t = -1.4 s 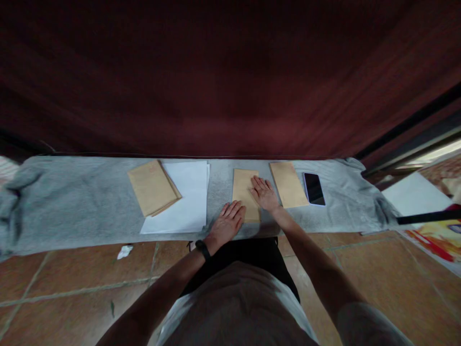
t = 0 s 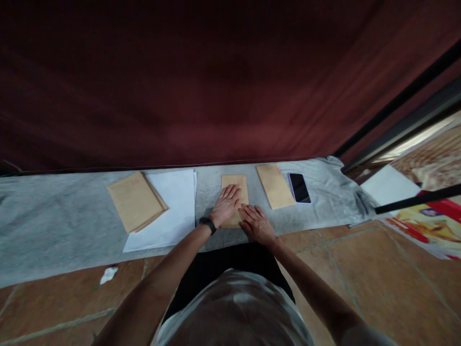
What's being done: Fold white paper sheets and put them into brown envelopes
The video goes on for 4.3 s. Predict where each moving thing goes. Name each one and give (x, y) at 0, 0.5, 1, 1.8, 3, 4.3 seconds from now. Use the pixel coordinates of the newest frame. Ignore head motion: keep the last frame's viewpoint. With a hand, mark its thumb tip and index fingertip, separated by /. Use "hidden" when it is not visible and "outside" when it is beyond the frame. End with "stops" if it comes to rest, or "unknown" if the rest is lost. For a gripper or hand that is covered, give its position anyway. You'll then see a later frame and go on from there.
brown envelope: (235, 201) (235, 200) (235, 199) (238, 188) (239, 198) (234, 201)
left hand: (239, 201)/(241, 191) (237, 214)/(241, 202) (239, 226)/(238, 213) (232, 207)/(236, 202) (233, 220)/(230, 216) (244, 194)/(244, 184)
right hand: (242, 225)/(239, 211) (243, 223)/(239, 213) (249, 210)/(247, 205) (235, 215)/(231, 204) (251, 220)/(250, 216) (243, 226)/(238, 218)

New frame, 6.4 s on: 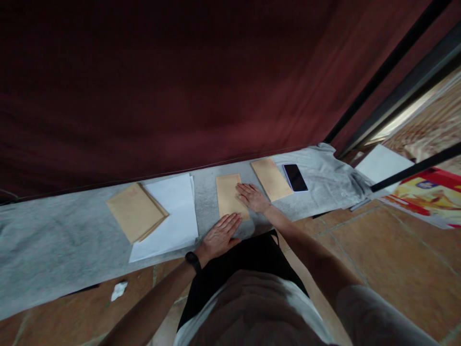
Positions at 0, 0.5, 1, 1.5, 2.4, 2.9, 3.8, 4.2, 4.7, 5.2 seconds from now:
left hand: (239, 241)/(243, 221) (240, 240)/(242, 221) (240, 240)/(242, 221) (237, 230)/(240, 219) (243, 199)/(242, 187) (241, 216)/(243, 202) (233, 242)/(235, 224) stops
right hand: (240, 197)/(235, 189) (240, 202)/(237, 191) (244, 225)/(237, 213) (249, 228)/(242, 223) (249, 226)/(242, 222) (250, 226)/(241, 222) (240, 226)/(233, 215) (239, 222)/(233, 212) (235, 196)/(234, 185) (223, 198)/(222, 186)

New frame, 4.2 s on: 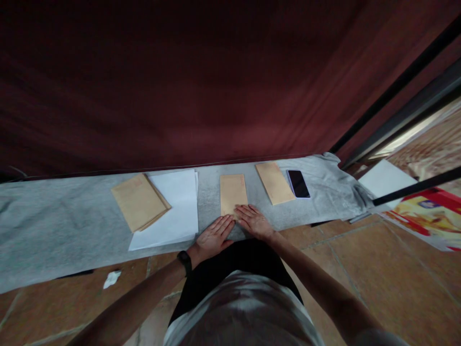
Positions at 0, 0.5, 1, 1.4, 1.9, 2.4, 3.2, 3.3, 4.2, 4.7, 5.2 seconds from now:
left hand: (231, 241)/(235, 223) (231, 241)/(235, 223) (232, 241)/(235, 224) (232, 241)/(235, 223) (232, 240)/(235, 223) (233, 240)/(236, 221) (244, 198)/(247, 186) (244, 196)/(246, 185) (234, 236)/(238, 218) stops
right hand: (239, 222)/(234, 211) (237, 195)/(238, 185) (226, 197)/(226, 185) (224, 210)/(217, 202) (234, 199)/(237, 186) (240, 223)/(236, 209) (242, 232)/(236, 222) (243, 232)/(236, 222) (256, 234)/(247, 221) (244, 223)/(239, 211) (242, 200)/(238, 191)

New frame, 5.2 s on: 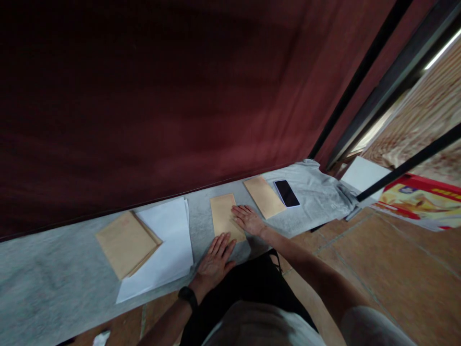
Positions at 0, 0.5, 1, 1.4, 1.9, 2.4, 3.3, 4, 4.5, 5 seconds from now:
left hand: (234, 261)/(236, 242) (235, 262)/(236, 242) (235, 258)/(236, 240) (239, 223)/(238, 210) (240, 219)/(237, 205) (240, 247)/(239, 229) (237, 261)/(241, 242) (240, 263)/(240, 242) (239, 269)/(237, 244) (231, 274)/(226, 248)
right hand: (236, 220)/(231, 212) (235, 220)/(232, 210) (247, 250)/(238, 239) (246, 248)/(238, 240) (246, 248)/(238, 240) (247, 248)/(237, 240) (237, 217)/(232, 210) (241, 245)/(235, 232) (247, 256)/(240, 241) (237, 262)/(231, 246)

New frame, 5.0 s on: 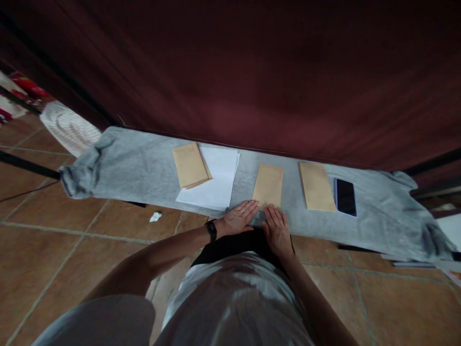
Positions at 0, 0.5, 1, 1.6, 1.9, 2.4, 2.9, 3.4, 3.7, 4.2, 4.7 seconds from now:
brown envelope: (268, 186) (268, 187) (270, 187) (270, 186) (269, 185) (269, 186) (270, 186) (270, 186) (270, 187) (270, 187) (275, 180)
left hand: (254, 230)/(258, 209) (253, 227)/(259, 209) (268, 229)/(272, 211) (274, 209)/(278, 199) (279, 194)/(280, 183) (282, 192)/(281, 180) (278, 201)/(280, 189) (268, 215)/(272, 201) (256, 213)/(260, 203) (248, 208)/(259, 204) (259, 201)/(263, 190)
right hand: (264, 225)/(265, 210) (273, 225)/(274, 210) (272, 225)/(274, 210) (268, 219)/(268, 208) (269, 218)/(269, 205) (269, 218)/(269, 205) (269, 218)/(269, 206) (269, 219)/(270, 205) (270, 219)/(273, 206) (271, 216)/(271, 205) (278, 203)/(272, 191)

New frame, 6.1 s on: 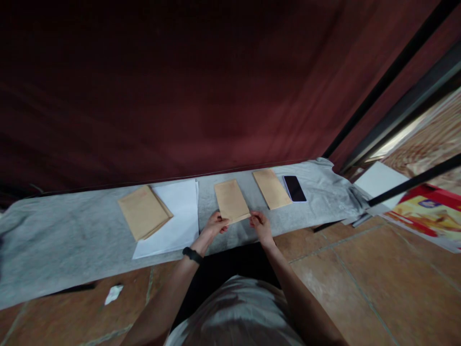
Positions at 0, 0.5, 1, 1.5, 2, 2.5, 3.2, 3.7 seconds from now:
left hand: (233, 220)/(226, 220) (229, 221)/(225, 217) (236, 212)/(236, 203) (239, 199)/(241, 190) (242, 210)/(243, 200) (231, 227)/(236, 219) (225, 225)/(231, 220) (232, 216)/(234, 209)
right hand: (252, 215)/(251, 215) (239, 233)/(234, 222) (239, 233)/(235, 221) (239, 233)/(234, 219) (239, 233)/(235, 221) (239, 233)/(235, 221) (239, 231)/(235, 221) (238, 236)/(234, 223)

